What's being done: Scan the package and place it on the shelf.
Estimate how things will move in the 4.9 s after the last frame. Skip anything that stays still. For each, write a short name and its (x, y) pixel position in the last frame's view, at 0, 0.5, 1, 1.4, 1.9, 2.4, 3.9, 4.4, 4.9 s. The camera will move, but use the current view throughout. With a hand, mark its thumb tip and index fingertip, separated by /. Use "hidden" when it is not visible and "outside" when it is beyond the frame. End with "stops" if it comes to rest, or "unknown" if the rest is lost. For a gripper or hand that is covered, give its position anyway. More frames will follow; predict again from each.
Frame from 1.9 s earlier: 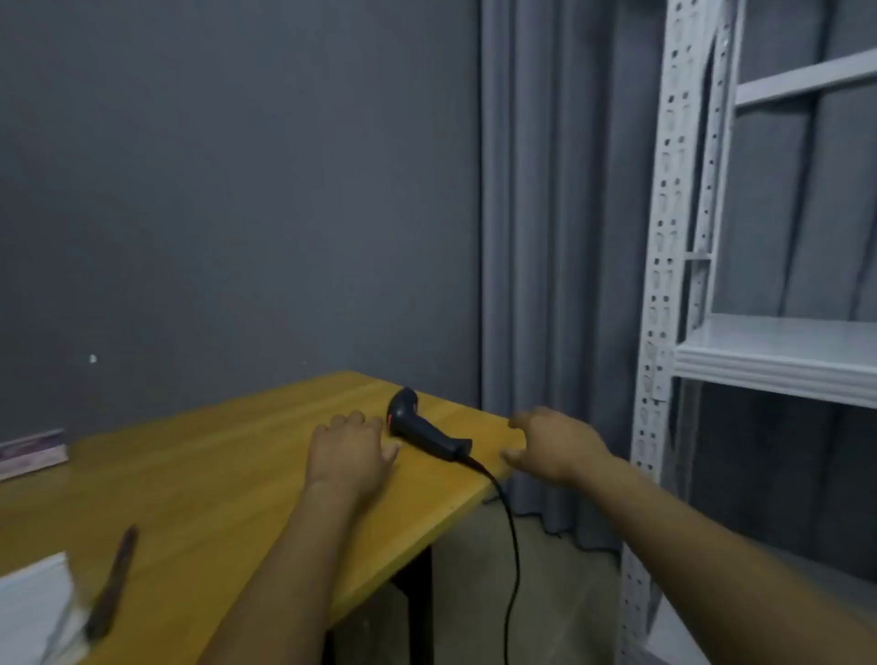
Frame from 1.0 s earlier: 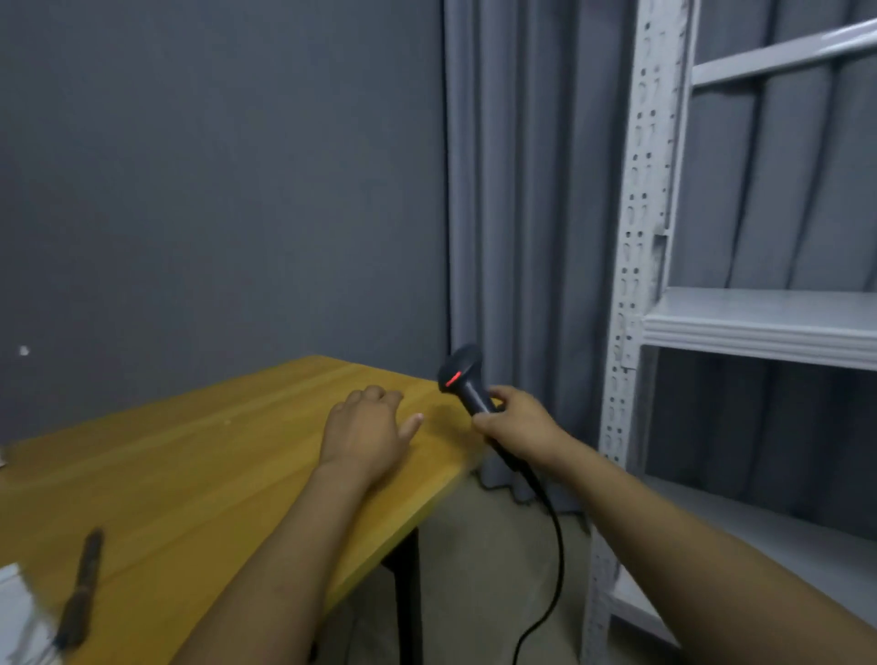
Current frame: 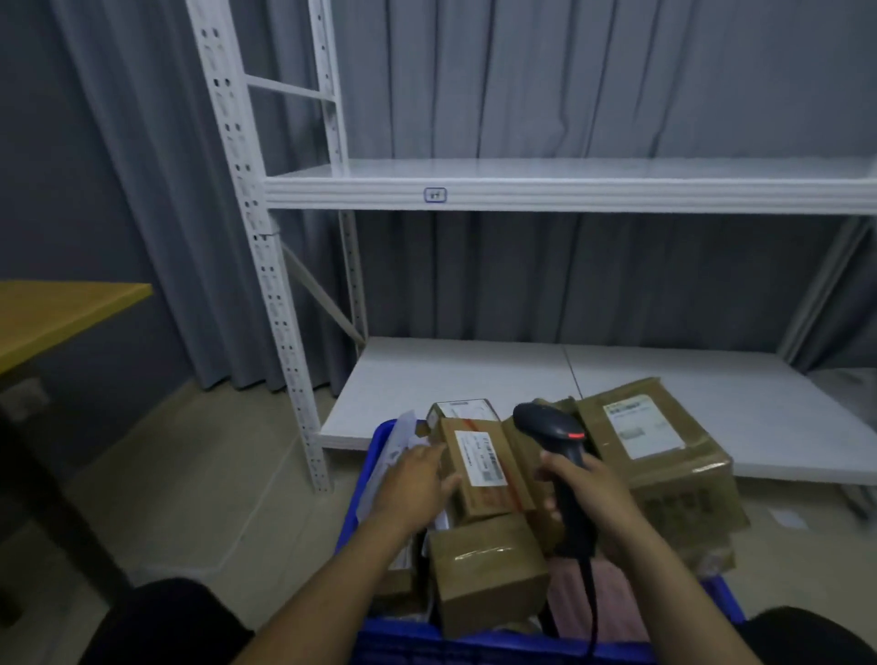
black barcode scanner: (563, 459) (558, 475) (565, 429) (531, 435) (535, 439) (533, 396) (503, 145) (598, 224) (753, 421)
small cardboard box with red print: (484, 468) (489, 451) (491, 413) (410, 400) (400, 412) (405, 373) (411, 155) stops
left hand: (462, 472)/(457, 447) (498, 466)/(453, 439) (467, 439)/(453, 416) (390, 428)/(367, 397) (375, 426)/(353, 387) (375, 384)/(348, 352) (429, 182)/(405, 155) (488, 239)/(471, 211) (635, 459)/(626, 435)
right hand: (542, 459)/(540, 473) (540, 466)/(537, 473) (549, 422)/(542, 427) (513, 449)/(524, 459) (521, 459)/(530, 453) (520, 419)/(530, 418) (487, 143)/(490, 160) (573, 226)/(579, 243) (722, 427)/(723, 439)

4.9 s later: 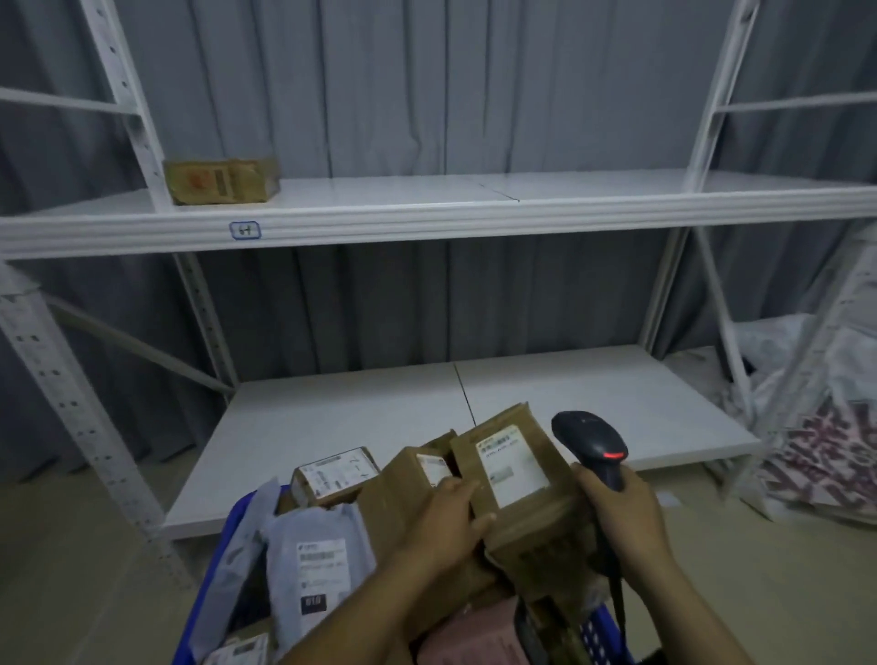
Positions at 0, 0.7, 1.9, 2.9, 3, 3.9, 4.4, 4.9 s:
black barcode scanner: (599, 463) (595, 498) (474, 543) (452, 548) (443, 557) (397, 287) (377, 132) (403, 122)
large taped cardboard box marked 6-3: (521, 487) (493, 428) (355, 513) (347, 520) (343, 520) (291, 303) (306, 167) (315, 154)
left hand: (501, 514)/(493, 482) (480, 468)/(440, 415) (353, 583)/(292, 518) (347, 590)/(287, 522) (346, 588)/(285, 521) (251, 323)/(169, 247) (286, 160)/(217, 94) (320, 176)/(304, 103)
right hand: (574, 470)/(577, 482) (584, 479)/(563, 483) (440, 531)/(449, 551) (425, 550)/(435, 548) (419, 563)/(429, 559) (361, 291)/(372, 281) (344, 116)/(358, 123) (376, 116)/(383, 114)

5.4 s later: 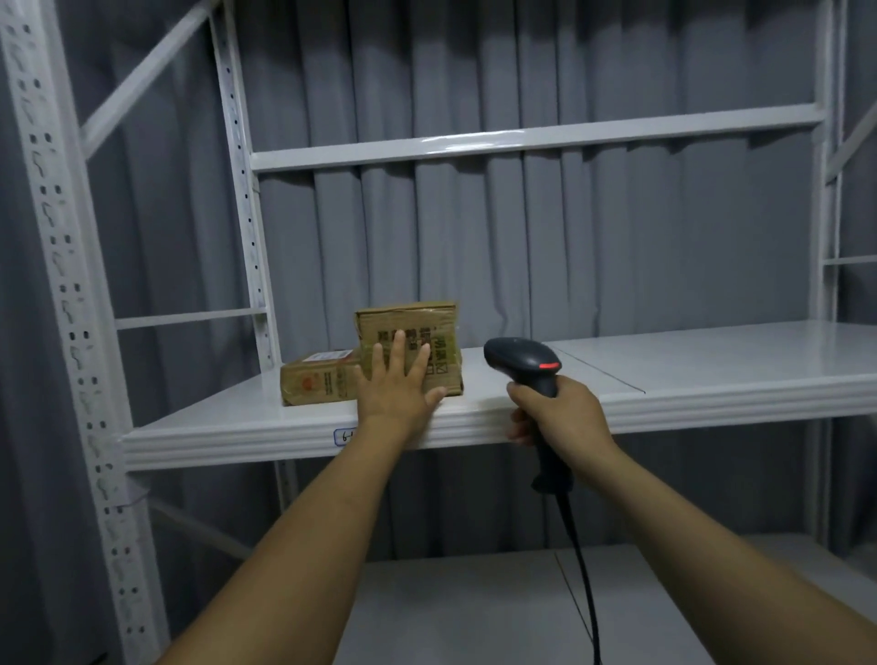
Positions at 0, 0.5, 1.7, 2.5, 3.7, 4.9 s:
black barcode scanner: (536, 391) (585, 459) outside outside outside (673, 542)
oblong cardboard box with white and yellow label: outside outside outside outside outside (538, 405)
left hand: (442, 384)/(423, 341) (461, 425)/(433, 385) outside outside outside (488, 425)/(462, 402)
right hand: (512, 387)/(517, 398) (556, 455)/(565, 475) outside outside outside (635, 521)/(621, 521)

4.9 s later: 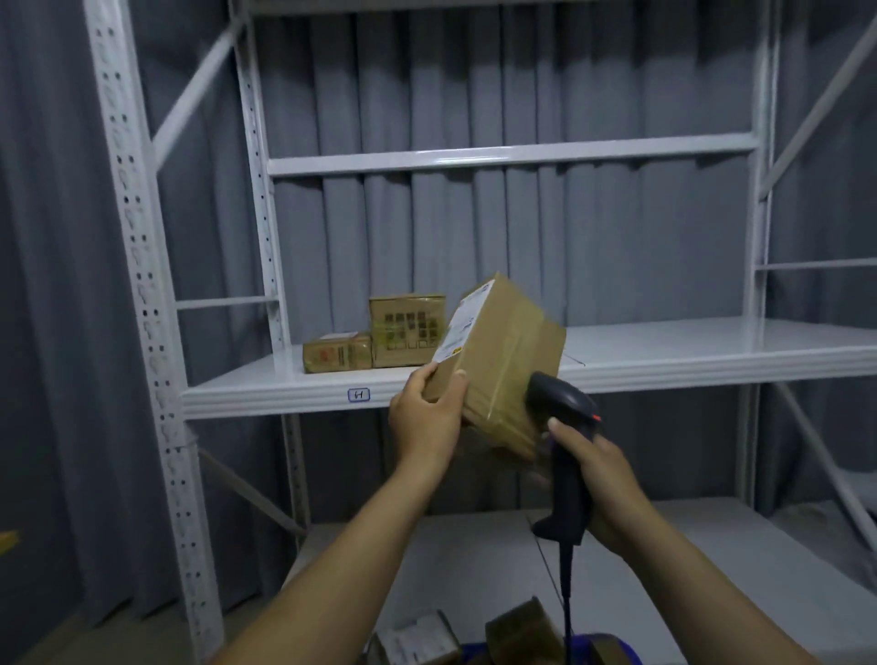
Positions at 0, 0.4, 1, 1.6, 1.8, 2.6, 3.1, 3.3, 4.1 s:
black barcode scanner: (567, 439) (578, 355) (566, 342) (555, 363) (568, 378) outside (518, 650) (533, 629) outside
oblong cardboard box with white and yellow label: (496, 365) (515, 336) (490, 349) (481, 337) stops
flat cardboard box with large white label and black scribble: (417, 642) (417, 642) (417, 642) (417, 642) (417, 642) (425, 640) (432, 622) (456, 639) outside
left hand: (460, 370)/(444, 359) (506, 349)/(482, 326) (489, 383)/(496, 340) (499, 355)/(487, 326) (496, 375)/(480, 344) outside/(415, 626) (440, 658)/(399, 598) outside/(418, 618) outside
right hand: (546, 427)/(540, 430) (560, 343)/(558, 345) (547, 335)/(550, 340) (537, 357)/(543, 370) (548, 375)/(554, 388) (530, 664)/outside (497, 647)/(503, 664) (513, 622)/(513, 614) (529, 663)/(524, 653)

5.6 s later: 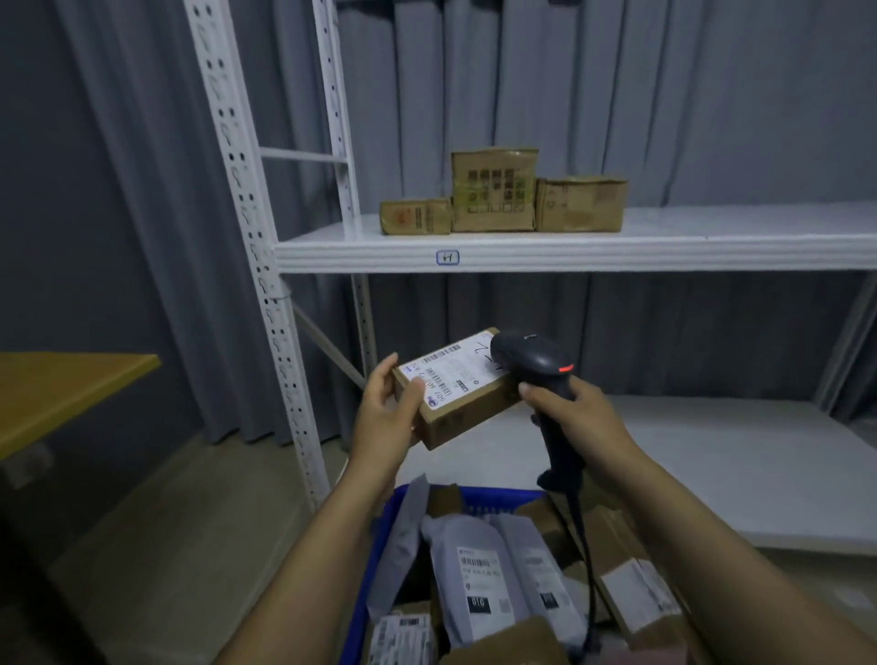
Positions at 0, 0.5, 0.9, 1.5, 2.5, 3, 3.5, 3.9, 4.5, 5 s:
black barcode scanner: (544, 388) (526, 246) (530, 222) (536, 230) (606, 481) (591, 525) (595, 597) (621, 602) (630, 577) (600, 583)
flat cardboard box with large white label and black scribble: (459, 385) (429, 235) (411, 224) (407, 218) (397, 219) stops
small taped cardboard box marked 2-11: (504, 646) (504, 646) (504, 646) (504, 646) (504, 646) (504, 646) outside (523, 647) (536, 583) (510, 585)
left hand: (416, 378)/(399, 350) (427, 245)/(378, 192) (393, 217)/(366, 189) (443, 247)/(421, 205) (509, 517)/(494, 491) (484, 546)/(466, 507) outside/(542, 608) (532, 621)/(497, 544) (504, 533)/(484, 508) (549, 600)/(455, 517)
right hand: (518, 386)/(523, 384) (498, 237)/(504, 249) (503, 217)/(510, 224) (512, 226)/(517, 233) (584, 484)/(595, 494) (578, 536)/(591, 547) (580, 606)/(591, 615) (599, 607)/(600, 615) (611, 548)/(599, 564) (580, 568)/(568, 575)

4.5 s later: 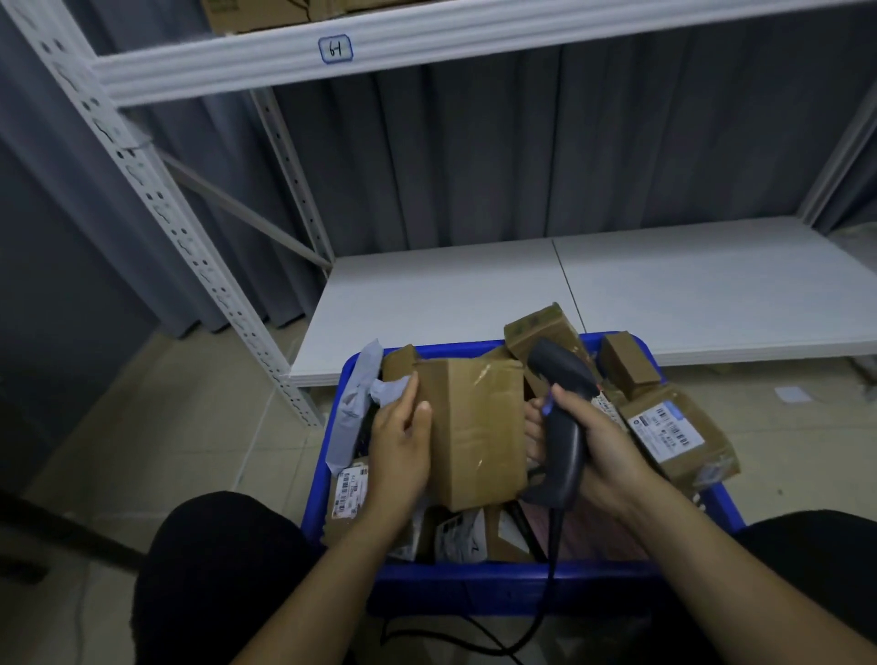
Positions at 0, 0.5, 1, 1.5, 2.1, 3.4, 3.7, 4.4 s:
black barcode scanner: (563, 414) (529, 424) (525, 418) (532, 412) (552, 369) outside outside outside
small taped cardboard box marked 2-11: (470, 431) (444, 435) (395, 398) (402, 397) (430, 342) outside outside outside
left hand: (427, 389)/(413, 366) (481, 445)/(384, 379) (401, 398)/(354, 373) (402, 401)/(356, 362) (392, 336)/(392, 318) outside outside (409, 3)/outside
right hand: (545, 389)/(531, 406) (509, 413)/(498, 420) (509, 424)/(520, 444) (512, 419)/(528, 446) (524, 378)/(523, 364) outside outside outside

